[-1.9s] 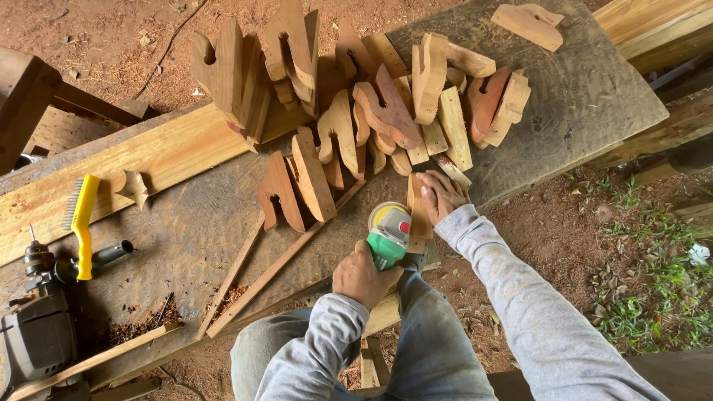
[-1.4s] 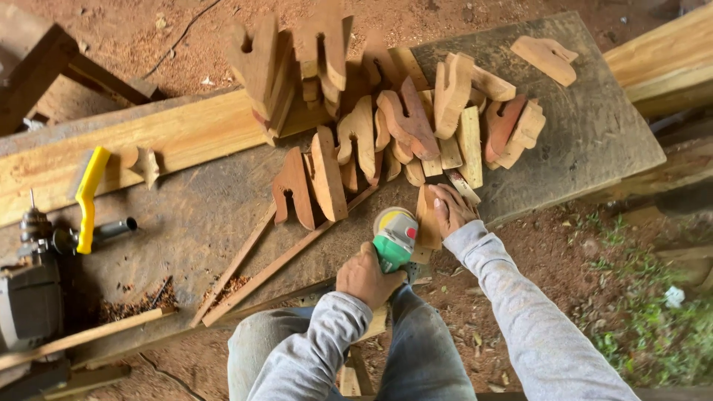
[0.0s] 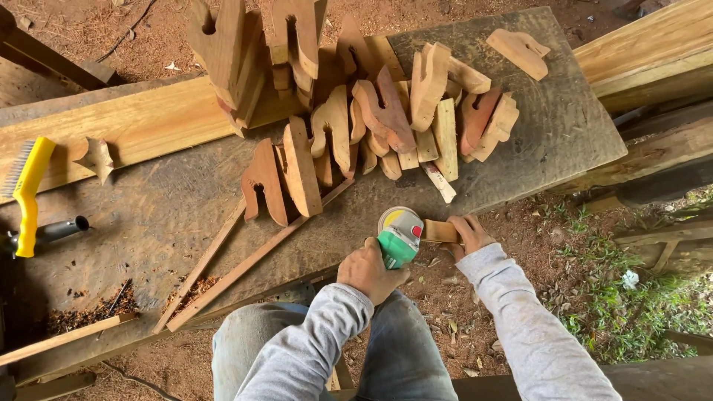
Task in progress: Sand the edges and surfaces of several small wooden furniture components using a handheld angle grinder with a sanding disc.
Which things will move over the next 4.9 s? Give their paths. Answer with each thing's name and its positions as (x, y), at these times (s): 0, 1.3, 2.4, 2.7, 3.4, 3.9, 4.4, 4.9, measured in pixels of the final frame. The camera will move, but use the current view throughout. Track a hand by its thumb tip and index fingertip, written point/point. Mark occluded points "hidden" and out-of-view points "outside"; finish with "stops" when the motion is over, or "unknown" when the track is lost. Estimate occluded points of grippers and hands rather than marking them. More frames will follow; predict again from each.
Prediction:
green angle grinder: (398, 242) (400, 237) (410, 244) (420, 245) (411, 239) (403, 237) stops
small notched wooden piece: (440, 232) (444, 243) (437, 249) (437, 249) (434, 249) stops
left hand: (407, 270)/(379, 258) (412, 268)/(379, 254) (424, 274)/(390, 261) (431, 276)/(400, 262) (426, 269)/(390, 257) (428, 268)/(392, 257) (428, 269)/(393, 259) (424, 265)/(388, 253)
right hand: (449, 242)/(448, 221) (452, 262)/(462, 241) (437, 262)/(452, 243) (439, 269)/(449, 242) (432, 262)/(447, 244) stops

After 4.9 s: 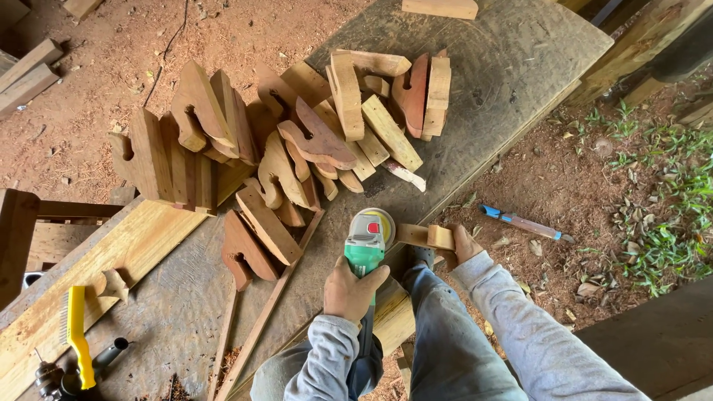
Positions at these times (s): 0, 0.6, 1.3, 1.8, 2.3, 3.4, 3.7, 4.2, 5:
green angle grinder: (365, 250) (389, 251) (379, 249) (379, 250) (393, 253) (388, 252) (391, 253) (373, 251) (373, 252)
left hand: (391, 270)/(363, 266) (407, 277)/(377, 271) (401, 273)/(368, 271) (401, 277)/(370, 274) (410, 281)/(380, 275) (402, 278)/(372, 274) (405, 279)/(374, 274) (390, 275)/(362, 273) (399, 275)/(369, 272)

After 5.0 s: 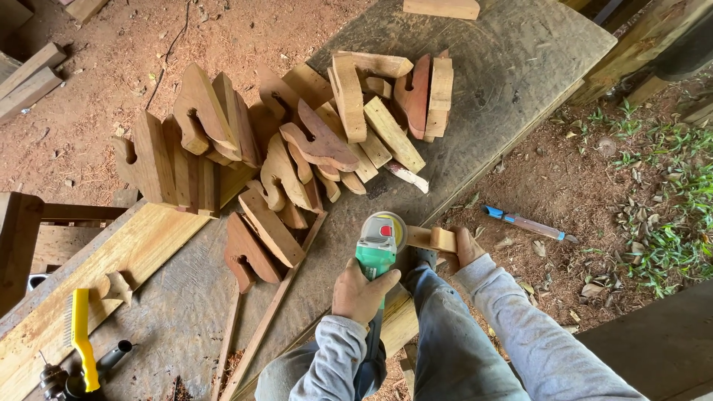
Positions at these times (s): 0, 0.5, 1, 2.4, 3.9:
green angle grinder: (377, 253) (377, 253) (334, 255) (350, 267) (371, 251)
small notched wooden piece: (432, 239) (432, 240) (433, 248) (417, 231) (413, 244)
left hand: (403, 275)/(372, 273) (405, 275)/(376, 271) (357, 276)/(351, 264) (372, 291)/(344, 291) (394, 274)/(373, 269)
right hand: (435, 252)/(448, 228) (431, 252)/(443, 230) (438, 269)/(439, 235) (429, 251)/(425, 223) (417, 258)/(413, 238)

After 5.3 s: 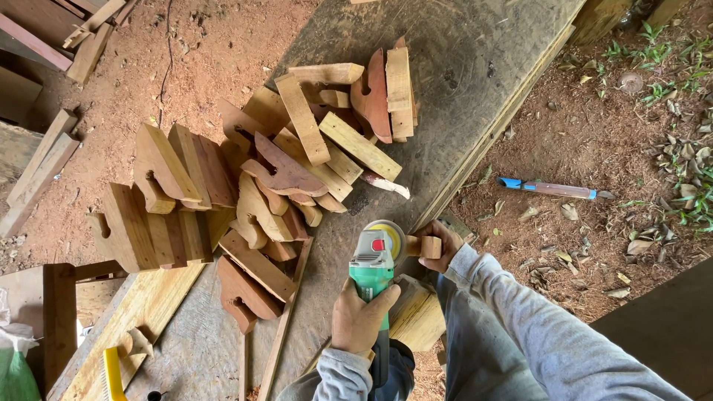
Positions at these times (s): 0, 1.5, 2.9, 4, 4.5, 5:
green angle grinder: (372, 268) (367, 270) (326, 300) (297, 336) (316, 320) (347, 289)
small notched wooden piece: (422, 246) (424, 248) (460, 269) (449, 272) (426, 221) (418, 225)
left hand: (394, 290)/(379, 283) (391, 289)/(377, 282) (348, 318)/(346, 312) (330, 348)/(320, 352) (345, 332)/(335, 338) (372, 309)/(360, 304)
right hand: (425, 258)/(422, 239) (427, 257)/(428, 240) (473, 279)/(448, 246) (463, 243)/(426, 243) (437, 208)/(456, 189) (434, 220)/(441, 211)

